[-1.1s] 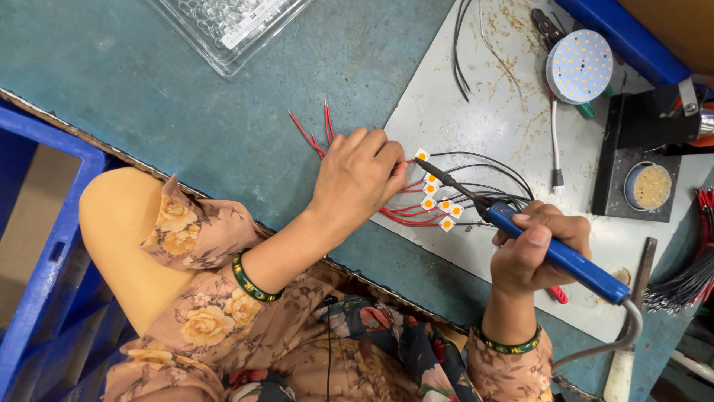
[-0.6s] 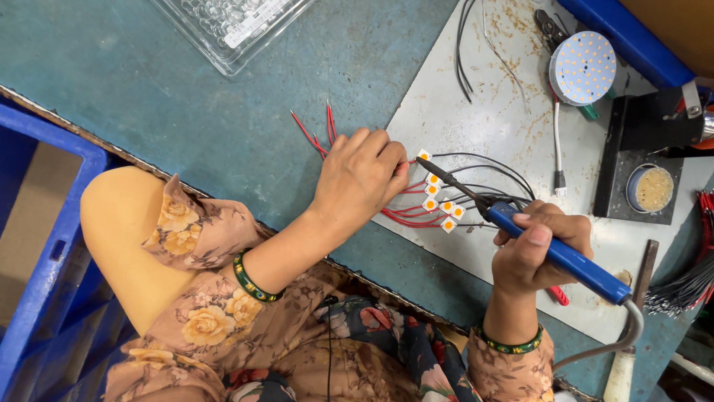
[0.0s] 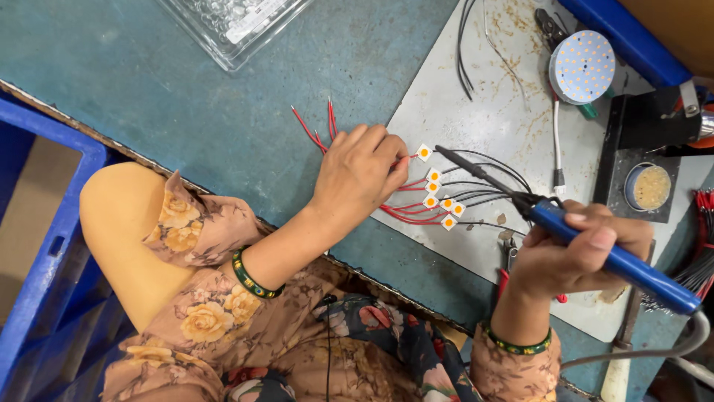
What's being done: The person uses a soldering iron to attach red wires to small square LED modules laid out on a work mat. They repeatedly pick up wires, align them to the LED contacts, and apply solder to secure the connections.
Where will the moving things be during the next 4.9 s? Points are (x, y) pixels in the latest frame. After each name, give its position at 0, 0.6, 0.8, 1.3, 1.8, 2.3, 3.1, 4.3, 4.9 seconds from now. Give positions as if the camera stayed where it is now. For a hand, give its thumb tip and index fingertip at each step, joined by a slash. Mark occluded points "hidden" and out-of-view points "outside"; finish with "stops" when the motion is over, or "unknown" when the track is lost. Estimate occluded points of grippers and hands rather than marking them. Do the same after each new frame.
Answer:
blue-handled soldering iron: (558, 221) (623, 183) (632, 176) (628, 177) (632, 198) (547, 218) (526, 217) (544, 219) (578, 224)
right hand: (608, 224)/(587, 224) (673, 190)/(642, 193) (676, 181)/(650, 184) (673, 179)/(647, 186) (695, 203)/(663, 205) (587, 231)/(574, 223) (552, 226)/(548, 216) (585, 228)/(573, 217) (630, 238)/(611, 223)

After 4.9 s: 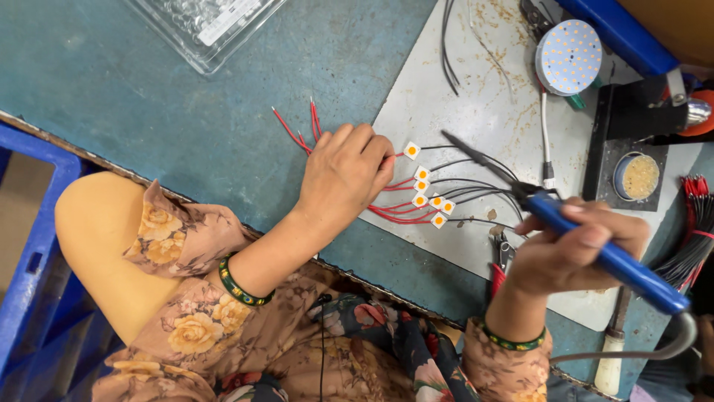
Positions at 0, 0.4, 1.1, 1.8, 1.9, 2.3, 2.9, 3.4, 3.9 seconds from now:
blue-handled soldering iron: (554, 217) outside outside outside stops
bunch of LED modules with red and black wires: (422, 191) (422, 191) (422, 191) (422, 191) (453, 153) (447, 157) (450, 133) (507, 142) (575, 230)
left hand: (391, 160)/(383, 156) (412, 168)/(411, 151) (420, 190)/(415, 138) (408, 189)/(408, 134) (404, 188)/(410, 147) (399, 180)/(403, 169) (404, 147)/(389, 135) (465, 141)/(433, 126) (562, 241)/(513, 207)
right hand: (610, 229)/(594, 216) outside outside outside (708, 258)/(693, 239) (669, 277)/(665, 264) (621, 244)/(612, 233) (587, 238)/(593, 229) (485, 208)/(560, 169)

